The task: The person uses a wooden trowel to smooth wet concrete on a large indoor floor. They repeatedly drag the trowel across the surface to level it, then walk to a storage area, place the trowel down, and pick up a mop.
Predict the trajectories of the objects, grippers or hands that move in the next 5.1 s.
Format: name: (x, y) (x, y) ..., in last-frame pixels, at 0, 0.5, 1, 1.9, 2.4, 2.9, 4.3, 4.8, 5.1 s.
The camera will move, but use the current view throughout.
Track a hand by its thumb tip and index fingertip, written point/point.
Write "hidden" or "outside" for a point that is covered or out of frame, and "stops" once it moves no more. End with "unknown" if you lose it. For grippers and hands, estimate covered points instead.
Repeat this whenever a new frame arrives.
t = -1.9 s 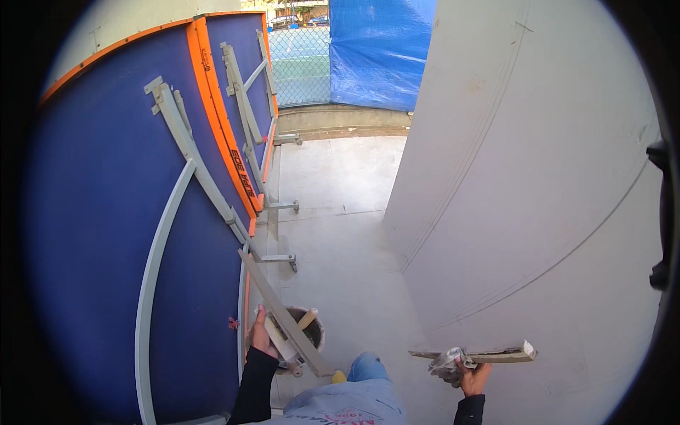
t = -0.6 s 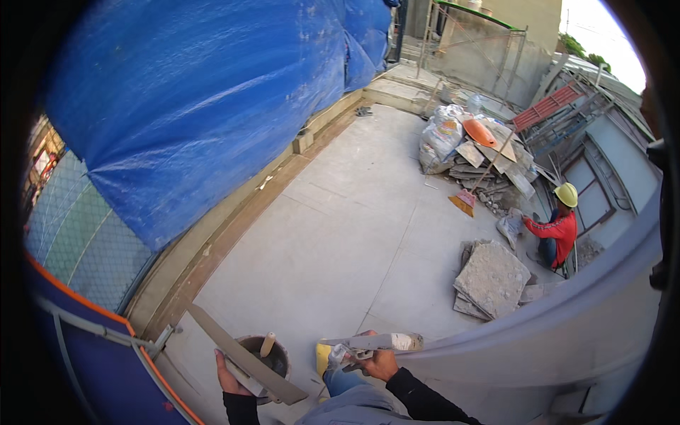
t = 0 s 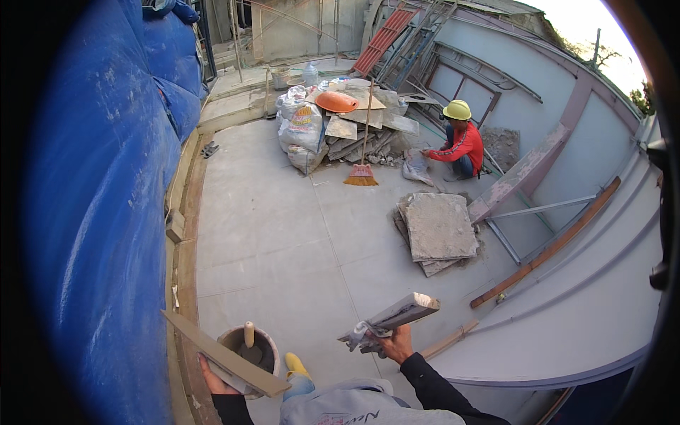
long wooden trowel: (226, 356) (241, 221) (279, 158) (336, 162) (334, 171) (311, 148) (330, 176) stops
mortar bucket with a small tool inside: (248, 357) (252, 246) (286, 177) (339, 174) (342, 185) stops
long straightedge screed bar: (391, 318) (414, 280) (412, 219) (419, 164) (377, 139) (361, 145) (362, 155) stops
crumpled gray-white rag: (364, 338) (374, 274) (375, 195) (392, 135) (370, 126) (358, 132) hidden (336, 227) (300, 266)
left hand: (199, 356)/(221, 343) (224, 215)/(239, 220) (269, 154)/(280, 158) (329, 161)/(334, 167) (329, 172)/(327, 182) (314, 155)/(307, 159) (310, 167)/(309, 170) (297, 168)/(296, 170) (330, 187)/(332, 189)
right hand: (371, 337)/(377, 328) (384, 265)/(392, 264) (384, 189)/(392, 188) (394, 135)/(400, 133) (369, 123)/(371, 124) (356, 128)/(358, 127) (367, 198)/(362, 202) (337, 229)/(340, 238) (305, 266)/(299, 279)

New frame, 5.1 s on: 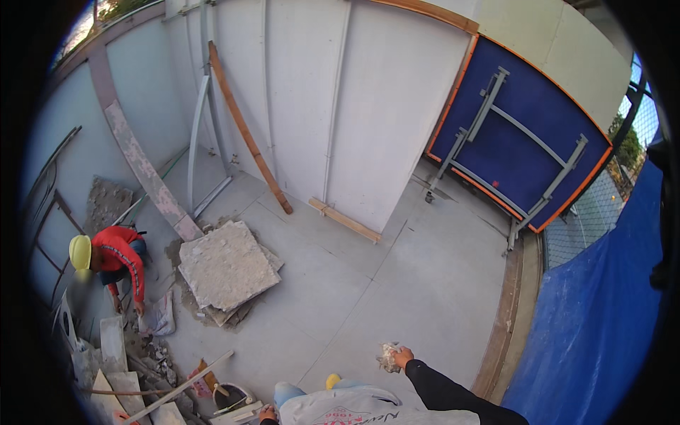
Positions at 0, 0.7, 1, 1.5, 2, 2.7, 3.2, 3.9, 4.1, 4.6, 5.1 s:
crumpled gray-white rag: (390, 357) (438, 371) (461, 295) (474, 204) (404, 141) (431, 218) (445, 236) (332, 337) (345, 335) hidden hidden
left hand: (269, 404)/(268, 401) (351, 254)/(349, 254) (421, 203)/(418, 203) (394, 195)/(391, 197) (402, 154)/(391, 145) (436, 204)/(439, 213) (445, 239)/(447, 248) (389, 277)/(381, 293) (413, 235)/(410, 241) (406, 197)/(403, 199) (353, 178)/(352, 181)
right hand: (389, 351)/(398, 349) (439, 362)/(450, 358) (451, 308)/(458, 309) (472, 206)/(477, 204) (406, 147)/(405, 144) (387, 171)/(381, 173) (396, 179)/(392, 180) (405, 169)/(407, 172) (401, 162)/(404, 165) (381, 133)/(378, 133) (372, 124)/(371, 124)

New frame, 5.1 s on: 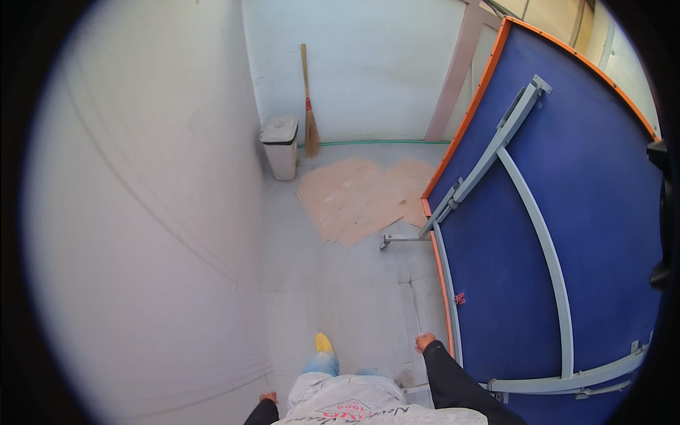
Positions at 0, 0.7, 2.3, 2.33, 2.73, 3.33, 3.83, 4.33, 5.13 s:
string mop with teal head and white handle: hidden (467, 123) (467, 123) (467, 123) (467, 127) (500, 127) (523, 127) (557, 147) (588, 173)
left hand: (278, 397)/(276, 396) (313, 229)/(313, 229) (444, 126)/(443, 128) (448, 125)/(447, 126) (460, 109)/(460, 110) (493, 102)/(491, 103) (517, 102)/(516, 103) (550, 131)/(549, 131) (574, 147)/(574, 147)
right hand: (414, 344)/(414, 342) (412, 262)/(412, 267) (486, 153)/(485, 154) (484, 154)/(483, 155) (488, 159)/(486, 159) (536, 174)/(534, 176) (541, 168)/(539, 169) (545, 182)/(544, 183) (590, 165)/(589, 166)

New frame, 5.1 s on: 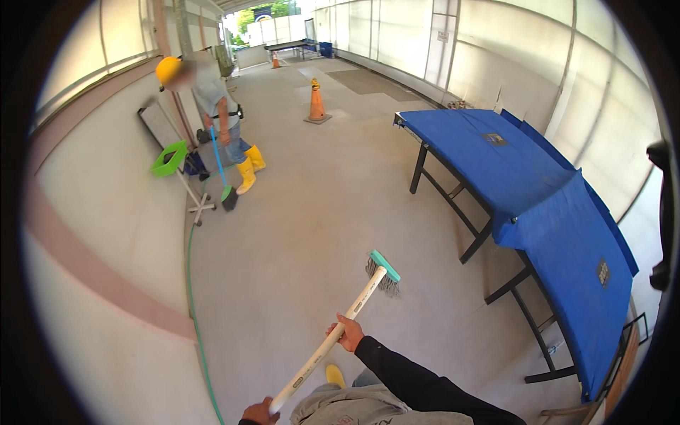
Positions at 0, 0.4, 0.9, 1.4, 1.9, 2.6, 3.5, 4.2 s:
string mop with teal head and white handle: (348, 317) (362, 218) (347, 165) (329, 103) (344, 60) (367, 53) (412, 66) (424, 76)
left hand: (283, 413)/(272, 398) (341, 257)/(334, 259) (337, 192)/(328, 197) (326, 119)/(322, 122) (348, 70)/(346, 72) (368, 61)/(366, 60) (408, 67)/(408, 65) (425, 81)/(424, 82)
right hand: (338, 316)/(337, 322) (344, 237)/(338, 247) (366, 199)/(365, 204) (399, 201)/(398, 204) (383, 119)/(384, 121) (402, 149)/(400, 149) (438, 125)/(440, 128) (435, 113)/(435, 115)

